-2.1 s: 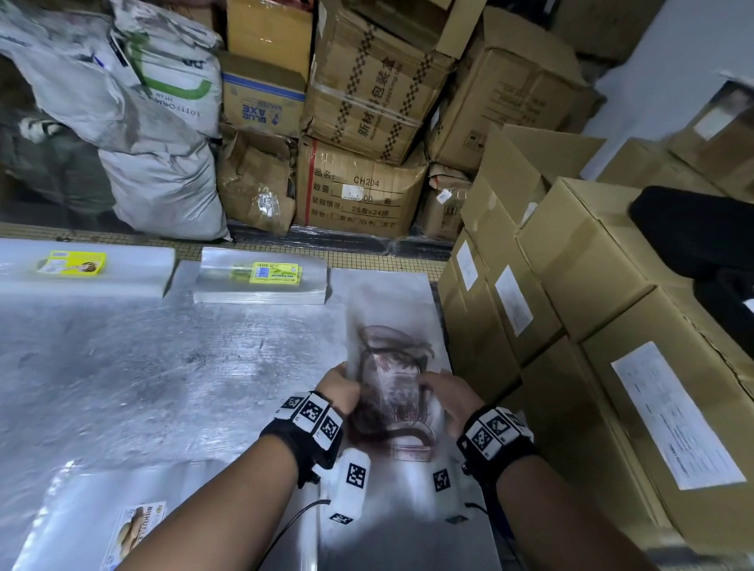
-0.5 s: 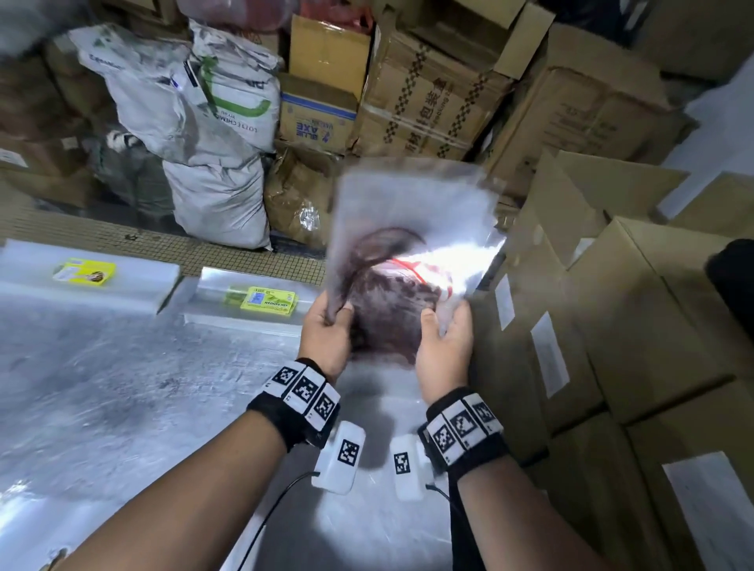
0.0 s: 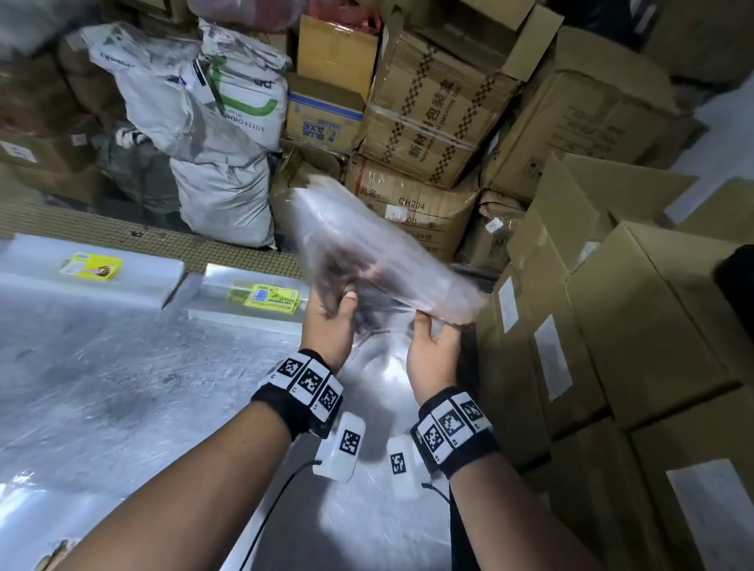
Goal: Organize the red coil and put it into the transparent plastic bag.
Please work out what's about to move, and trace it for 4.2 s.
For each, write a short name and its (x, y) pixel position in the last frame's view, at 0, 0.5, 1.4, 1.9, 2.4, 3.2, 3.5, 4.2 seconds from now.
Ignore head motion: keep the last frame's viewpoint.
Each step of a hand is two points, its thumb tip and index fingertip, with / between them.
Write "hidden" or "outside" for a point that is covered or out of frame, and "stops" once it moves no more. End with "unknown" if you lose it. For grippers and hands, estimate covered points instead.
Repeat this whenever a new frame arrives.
stack of clear plastic bags with red print: (379, 271) (385, 348) (378, 435) (376, 435) (416, 281) (407, 264) (407, 256) (374, 458)
left hand: (350, 291)/(351, 282) (350, 325)/(360, 322) (343, 413)/(346, 406) (346, 418)/(356, 404) (361, 303)/(363, 289) (358, 285)/(358, 269) (348, 297)/(346, 261) (342, 427)/(342, 420)
right hand: (413, 311)/(429, 293) (428, 332)/(421, 332) (416, 426)/(418, 411) (413, 427)/(413, 408) (439, 327)/(455, 310) (432, 310)/(466, 291) (431, 318)/(455, 295) (417, 461)/(416, 435)

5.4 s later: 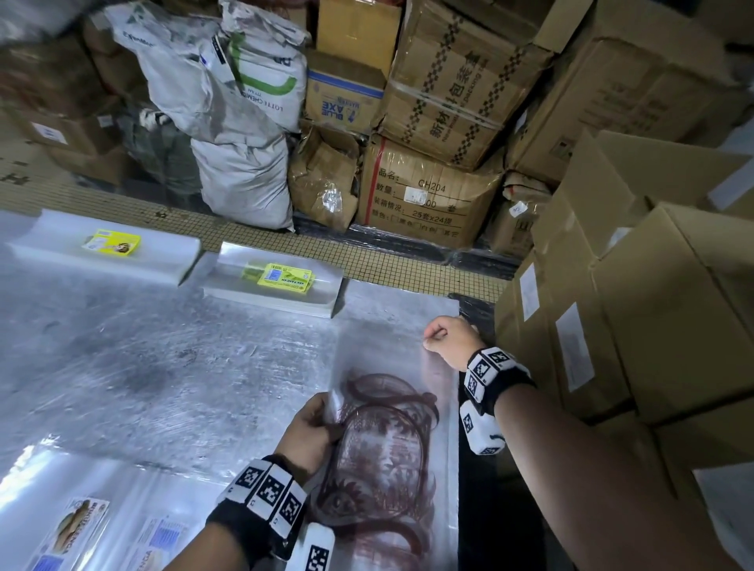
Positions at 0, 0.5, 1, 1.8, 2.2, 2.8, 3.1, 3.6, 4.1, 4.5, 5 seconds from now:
stack of clear plastic bags with red print: (383, 453) (386, 449) (384, 438) (386, 435) (390, 445) (389, 445) (389, 453) (391, 449) (392, 447) (393, 446) (395, 441)
left hand: (352, 436)/(353, 407) (346, 431)/(346, 412) (340, 436)/(347, 403) (337, 437)/(342, 404) (349, 431)/(345, 404) (346, 442)/(341, 409) (344, 443)/(340, 409) (342, 438)/(338, 405) (335, 439)/(335, 411) (336, 436)/(335, 419) (334, 435)/(334, 411)
right hand: (424, 344)/(425, 342) (426, 328)/(421, 321) (432, 316)/(425, 311) (440, 296)/(436, 289) (444, 325)/(444, 320) (449, 342)/(457, 325) (453, 359)/(454, 337) (453, 357)/(456, 349) (459, 355)/(463, 346) (458, 364)/(450, 352) (457, 368)/(449, 368)

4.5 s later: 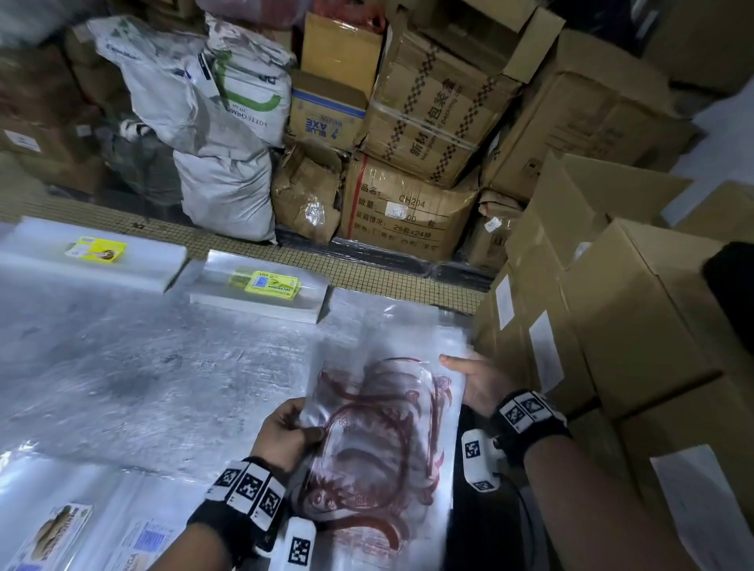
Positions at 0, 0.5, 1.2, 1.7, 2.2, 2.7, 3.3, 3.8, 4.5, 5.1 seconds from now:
stack of clear plastic bags with red print: (377, 445) (379, 440) (369, 451) (417, 411) (366, 440) (362, 435) (357, 445) (356, 435) (357, 444) (368, 454)
left hand: (322, 438)/(321, 420) (320, 436)/(321, 412) (319, 434)/(322, 409) (318, 435)/(321, 411) (330, 421)/(323, 411) (328, 424)/(331, 400) (323, 432)/(330, 391) (315, 419)/(321, 398) (308, 432)/(318, 420) (285, 393)/(295, 360)
right hand: (438, 365)/(431, 354) (437, 369)/(430, 370) (509, 295)/(510, 301) (458, 339)/(449, 317) (399, 394)/(402, 384) (389, 381)/(404, 366) (405, 405)/(418, 430) (402, 418)/(387, 430) (402, 452)/(397, 443) (421, 453)/(422, 435)

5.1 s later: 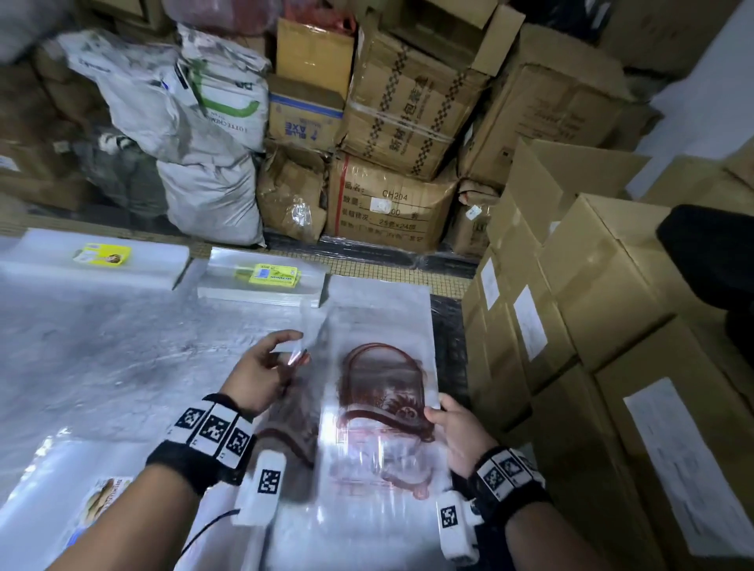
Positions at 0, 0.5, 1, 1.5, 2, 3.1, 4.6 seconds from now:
stack of clear plastic bags with red print: (377, 414) (383, 398) (384, 422) (381, 420) (380, 411) (375, 405) (374, 426)
left hand: (299, 363)/(305, 334) (345, 358)/(346, 317) (346, 404)/(330, 372) (350, 395)/(344, 402) (340, 425)/(347, 391) (333, 432)/(341, 383) (334, 451)/(335, 417)
right hand: (423, 413)/(423, 399) (418, 418)/(414, 403) (408, 420)/(412, 398) (413, 419)/(414, 401) (410, 397)/(414, 391) (410, 416)/(415, 383) (418, 456)/(408, 417)

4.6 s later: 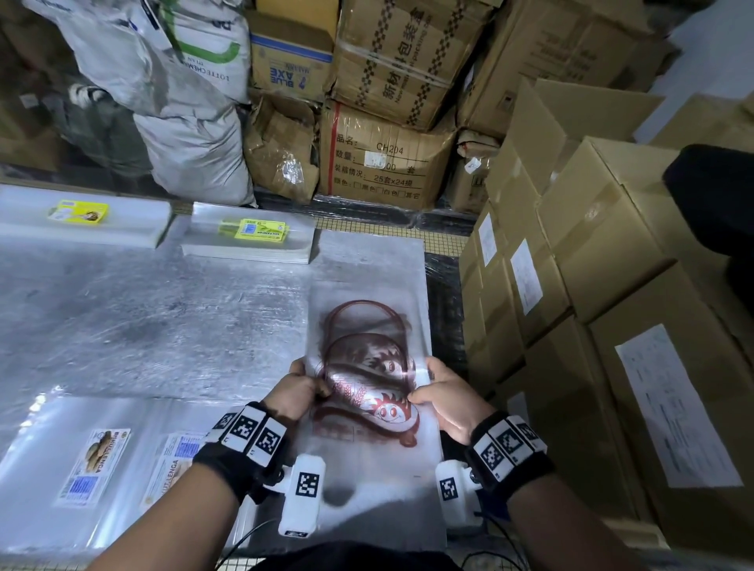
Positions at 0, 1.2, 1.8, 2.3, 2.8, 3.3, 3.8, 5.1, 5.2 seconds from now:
stack of clear plastic bags with red print: (366, 377) (370, 382) (375, 376) (370, 375) (369, 368) (371, 336) (389, 204) (387, 190) (387, 190)
left hand: (327, 400)/(327, 370) (345, 372)/(337, 369) (347, 371)/(349, 352) (340, 370)/(348, 355) (339, 356)/(344, 348) (344, 329)/(348, 317) (342, 230)/(328, 213) (347, 211)/(341, 189) (348, 209)/(345, 187)
right hand: (410, 405)/(400, 368) (399, 386)/(401, 376) (399, 372)/(407, 366) (391, 358)/(398, 359) (389, 361)/(394, 335) (388, 320)/(398, 300) (409, 246)/(432, 220) (417, 232)/(431, 209) (418, 228)/(430, 209)

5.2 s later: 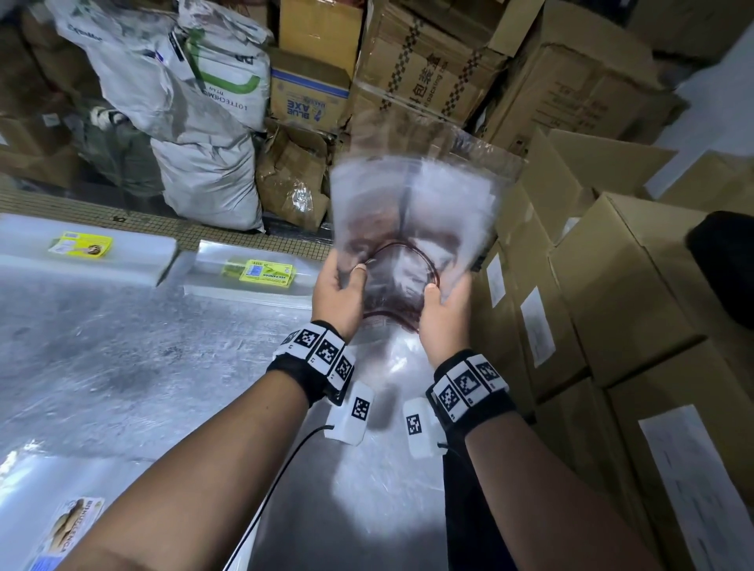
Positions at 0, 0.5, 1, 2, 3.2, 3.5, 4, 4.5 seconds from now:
stack of clear plastic bags with red print: (403, 247) (402, 237) (378, 390) (372, 440) (380, 430) (379, 431) (375, 440) (371, 443)
single clear plastic bag with red print: hidden hidden hidden hidden (392, 302) (390, 299) (414, 294) (403, 314)
left hand: (361, 266)/(359, 243) (360, 266)/(355, 235) (343, 371)/(351, 353) (337, 412)/(343, 395) (335, 405)/(339, 385) (334, 404)/(338, 389) (332, 412)/(335, 390) (329, 415)/(330, 386)
right hand: (433, 288)/(446, 267) (429, 287)/(457, 262) (419, 389)/(418, 367) (419, 330)/(416, 328) (442, 283)/(437, 286) (444, 285)/(439, 288) (471, 262)/(462, 264) (459, 308)/(472, 304)

